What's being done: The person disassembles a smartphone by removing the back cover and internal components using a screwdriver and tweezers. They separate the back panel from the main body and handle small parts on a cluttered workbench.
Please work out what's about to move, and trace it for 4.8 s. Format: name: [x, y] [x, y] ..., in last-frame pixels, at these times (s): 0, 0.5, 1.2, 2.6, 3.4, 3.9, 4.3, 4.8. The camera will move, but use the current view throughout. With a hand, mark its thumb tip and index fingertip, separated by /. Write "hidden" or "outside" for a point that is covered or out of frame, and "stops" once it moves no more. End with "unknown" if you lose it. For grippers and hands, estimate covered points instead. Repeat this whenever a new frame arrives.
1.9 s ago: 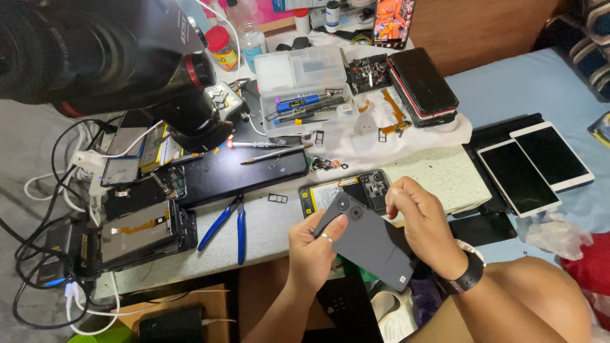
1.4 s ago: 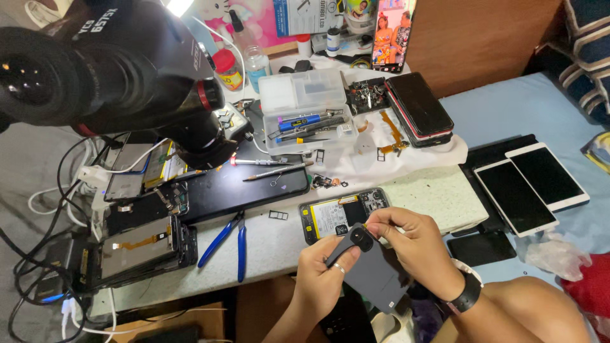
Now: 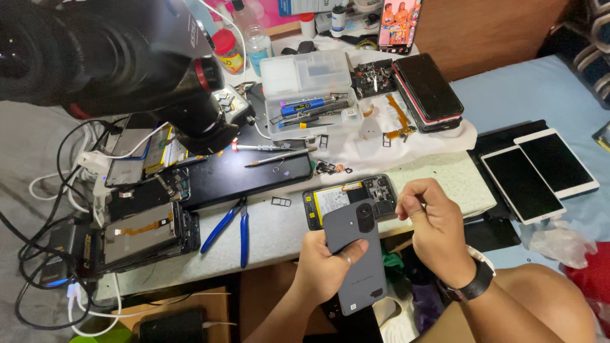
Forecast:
gray phone back cover: [356, 256] [359, 268] [331, 248] [309, 210] [325, 186] [322, 191] [309, 205] [338, 190]
left hand: [364, 243]/[364, 248] [368, 257]/[367, 257] [335, 234]/[338, 236] [309, 201]/[309, 197] [349, 222]/[351, 215] [344, 224]/[348, 227] [321, 233]/[329, 234] [336, 244]/[332, 254]
right hand: [405, 196]/[404, 200] [421, 183]/[417, 191] [443, 181]/[434, 180] [372, 230]/[374, 221] [375, 222]/[366, 217] [373, 222]/[368, 224] [370, 220]/[366, 224] [365, 203]/[361, 212]

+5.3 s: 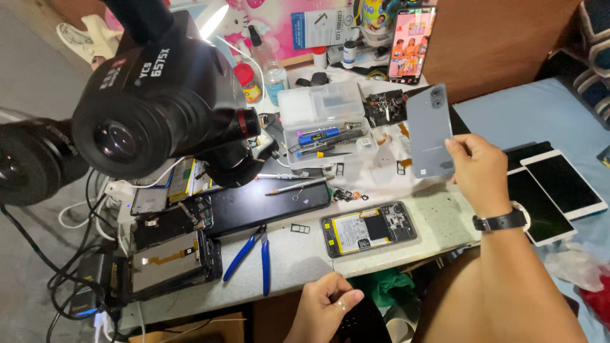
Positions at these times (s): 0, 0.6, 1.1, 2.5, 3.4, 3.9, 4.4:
gray phone back cover: [431, 131] [348, 133] stops
left hand: [357, 295]/[349, 299] [364, 301]/[353, 304] [364, 296]/[353, 300] [343, 264]/[317, 219] stops
right hand: [447, 141]/[448, 142] [367, 140]/[373, 133] [368, 140]/[378, 138] [402, 253]/[401, 208] [398, 249]/[383, 218] [403, 241]/[410, 196] [414, 226]/[408, 202]

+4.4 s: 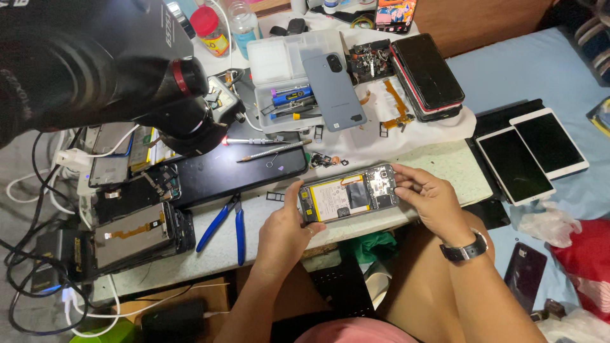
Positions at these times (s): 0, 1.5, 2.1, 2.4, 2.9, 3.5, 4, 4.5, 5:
left hand: [323, 229]/[298, 182] [309, 231]/[301, 181] [301, 227]/[297, 179] [301, 227]/[299, 183] [302, 228]/[300, 185] [304, 225]/[296, 185] [304, 226]/[298, 190] [302, 228]/[296, 189] [316, 222]/[301, 204]
right hand: [397, 191]/[393, 166] [386, 208]/[386, 160] [384, 207]/[385, 160] [384, 209]/[385, 162] [384, 207]/[389, 163] [384, 207]/[385, 162] [384, 208]/[388, 164] [381, 215]/[384, 162] [380, 223]/[383, 169]

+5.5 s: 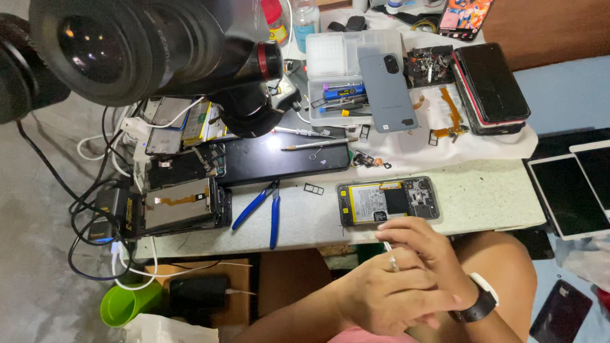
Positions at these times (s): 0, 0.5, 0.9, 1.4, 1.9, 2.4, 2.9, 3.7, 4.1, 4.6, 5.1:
silver screwdriver with red cap: [301, 132] [301, 132] [301, 132] [301, 132] [312, 131] [311, 149] [328, 163] [353, 183] [344, 199] [345, 223] [345, 228]
silver tweezers: [391, 255] [359, 224] [394, 196] [319, 157] [313, 159] [315, 160] [310, 164] stops
left hand: [440, 316]/[452, 294] [336, 228]/[342, 218] [292, 166]/[295, 161] [305, 153]/[309, 151] [293, 138]/[297, 133] [298, 160]/[301, 151] [316, 179]/[319, 167] [343, 202]/[349, 182] [351, 203]/[346, 191] [358, 219]/[350, 217] [347, 205]/[348, 213]
right hand: [395, 263]/[384, 236] [375, 229]/[373, 219] [394, 206]/[392, 197] [331, 166]/[328, 154] [334, 166]/[327, 155] [335, 162]/[335, 155] [356, 161]/[350, 156] [373, 175]/[370, 172] [371, 181]/[366, 180] [364, 214]/[361, 214] [365, 205]/[361, 207]

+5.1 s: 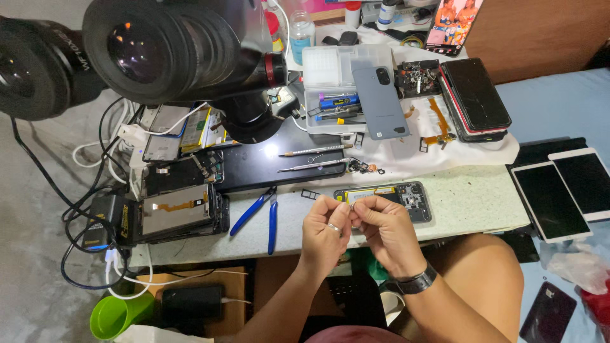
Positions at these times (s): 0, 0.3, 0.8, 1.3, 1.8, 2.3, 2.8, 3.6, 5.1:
silver screwdriver with red cap: [343, 227] [341, 232] [340, 228] [313, 234] [297, 244] [301, 247] [303, 248] [314, 246] [340, 205]
metal craft knife with brass tip: [315, 151] [315, 151] [315, 151] [315, 151] [315, 151] [300, 151] [297, 150] hidden [313, 141]
left hand: [344, 205]/[344, 213] [344, 203]/[347, 212] [351, 210]/[348, 210] [318, 203]/[324, 202] [298, 223]/[310, 224] [304, 232]/[313, 230] [307, 234]/[317, 234] [318, 238]/[327, 237] [352, 208]/[346, 198]
right hand: [361, 205]/[357, 207] [365, 202]/[360, 204] [359, 205]/[356, 209] [375, 184]/[374, 184] [306, 149]/[305, 146] [301, 149]/[303, 150] [294, 151]/[298, 151] [301, 142]/[305, 142] [356, 202]/[352, 197]

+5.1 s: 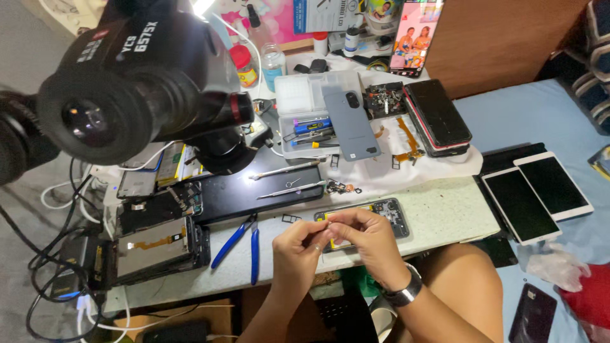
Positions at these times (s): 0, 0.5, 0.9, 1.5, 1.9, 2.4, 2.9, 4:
silver screwdriver with red cap: [318, 230] [336, 226] [337, 226] [338, 224] [341, 223] [340, 223] [343, 224] [335, 221]
left hand: [331, 232]/[324, 223] [348, 231]/[343, 215] [346, 230]/[339, 220] [346, 231]/[341, 219] [345, 234]/[341, 223] [341, 234]/[340, 222] [348, 233]/[345, 222] [343, 225]/[335, 215]
right hand: [334, 225]/[331, 220] [354, 215]/[353, 206] [352, 214]/[351, 209] [353, 217]/[351, 209] [353, 216]/[353, 213] [353, 217]/[352, 213] [360, 214]/[356, 212] [344, 216]/[343, 210]

